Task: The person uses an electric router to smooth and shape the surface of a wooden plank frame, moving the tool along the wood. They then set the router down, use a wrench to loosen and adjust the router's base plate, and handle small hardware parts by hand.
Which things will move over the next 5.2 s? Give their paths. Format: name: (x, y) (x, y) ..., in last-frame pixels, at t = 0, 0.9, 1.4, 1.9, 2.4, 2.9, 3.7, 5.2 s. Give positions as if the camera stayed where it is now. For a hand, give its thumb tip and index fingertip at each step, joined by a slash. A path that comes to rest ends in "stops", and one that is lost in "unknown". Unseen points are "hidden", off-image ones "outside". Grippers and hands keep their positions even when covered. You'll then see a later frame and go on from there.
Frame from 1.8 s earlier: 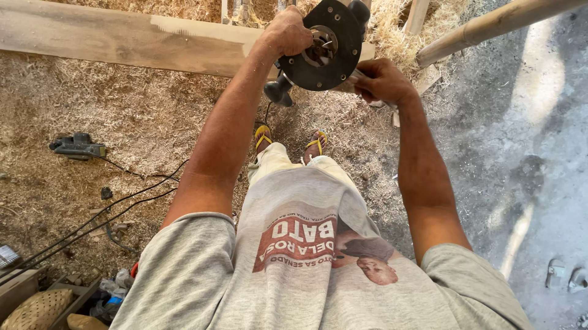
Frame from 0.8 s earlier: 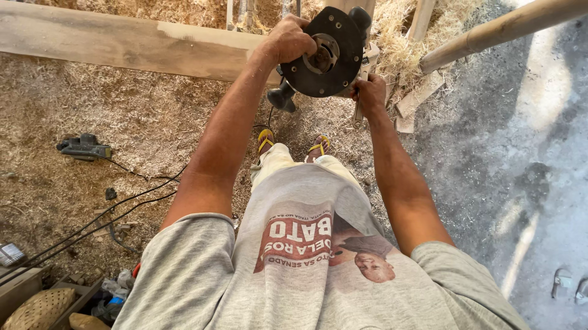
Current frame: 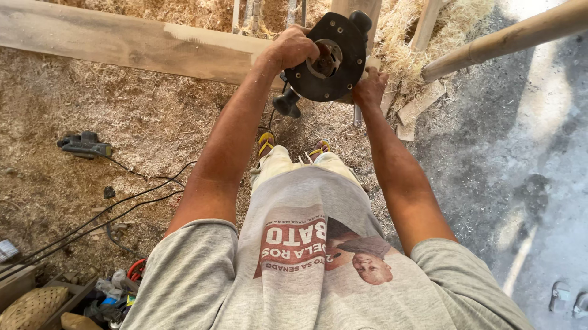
electric router with black base plate: (325, 59) (326, 56) (333, 57) (336, 60) (340, 60) (316, 48) stops
small metal router bit: hidden (332, 49) (339, 47) (347, 46) (356, 44) (375, 58) (362, 69) (370, 83)
small dark collet sleeve: hidden hidden hidden hidden hidden (364, 56) (350, 67) (358, 81)
left hand: (313, 55)/(314, 43) (319, 49)/(322, 47) (326, 51)/(329, 51) (330, 50)/(332, 51) (333, 29)/(329, 18) (358, 62)/(361, 45) (343, 63)/(341, 59) (358, 83)/(362, 70)
right hand: (347, 70)/(367, 67) (334, 67)/(334, 51) (331, 68)/(331, 51) (335, 70)/(335, 53) (364, 52)/(366, 39) (372, 70)/(379, 48) (363, 82)/(377, 66) (367, 91)/(374, 72)

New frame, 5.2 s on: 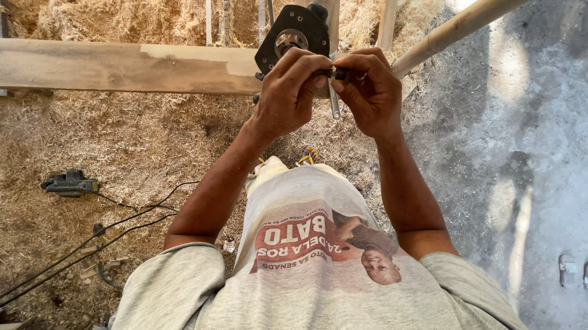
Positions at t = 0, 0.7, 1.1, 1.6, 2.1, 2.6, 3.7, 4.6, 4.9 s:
small metal router bit: (338, 73) (349, 63) (336, 62) (294, 49) (252, 36) (167, 14) (229, 71) (234, 73) (234, 71)
small dark collet sleeve: (326, 72) (310, 58) (294, 56) (274, 54) (234, 61) (162, 17) (211, 77) (224, 83) (223, 79)
left hand: (327, 74)/(328, 62) (306, 65)/(311, 70) (306, 67)/(302, 64) (269, 58)/(274, 51) (231, 57)/(230, 47) (155, 22)/(171, 21) (219, 78)/(211, 65) (225, 85)/(214, 73) (227, 81)/(220, 73)
right hand: (336, 81)/(340, 63) (354, 64)/(351, 51) (311, 62)/(313, 59) (331, 24)/(335, 12) (248, 48)/(245, 28) (165, 29)/outside (225, 79)/(234, 57) (233, 82)/(243, 67) (233, 76)/(244, 64)

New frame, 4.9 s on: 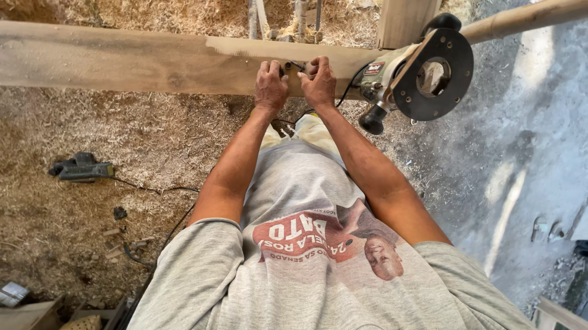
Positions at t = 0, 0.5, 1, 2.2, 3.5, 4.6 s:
small metal router bit: (300, 66) (296, 66) hidden (295, 61) (316, 105) (292, 102)
small dark collet sleeve: (282, 72) (288, 71) (296, 70) (217, 88) (293, 106) (271, 110)
left hand: (287, 75)/(280, 65) (279, 69)/(269, 50) (304, 70)/(298, 63) (217, 94)/(208, 85) (298, 113)/(285, 84) (268, 116)/(259, 101)
right hand: (298, 71)/(313, 58) (292, 65)/(306, 51) (428, 69)/(435, 63) (289, 63)/(296, 51) (322, 120)/(327, 85) (311, 105)/(309, 77)

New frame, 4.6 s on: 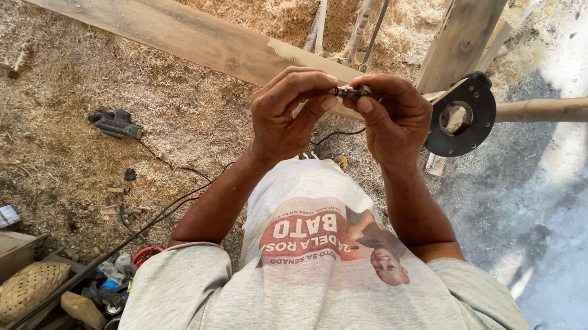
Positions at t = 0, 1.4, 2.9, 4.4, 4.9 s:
small metal router bit: (355, 93) (361, 94) (341, 104) (181, 319) outside
small dark collet sleeve: (337, 92) (342, 89) (315, 88) hidden hidden
left hand: (332, 97)/(330, 81) (346, 92)/(343, 88) (313, 90)/(321, 77) (182, 321)/(179, 317) outside
right hand: (368, 102)/(374, 78) (356, 106)/(365, 83) (342, 106)/(347, 103) (177, 320)/(174, 317) outside

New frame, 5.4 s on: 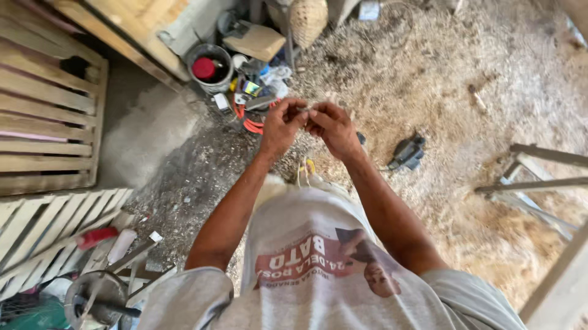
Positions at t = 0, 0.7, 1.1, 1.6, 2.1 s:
small metal router bit: (308, 109) (371, 48) outside outside outside
left hand: (306, 112)/(303, 106) (365, 52)/(367, 48) outside outside outside
right hand: (315, 113)/(312, 113) (377, 47)/(373, 48) outside outside outside

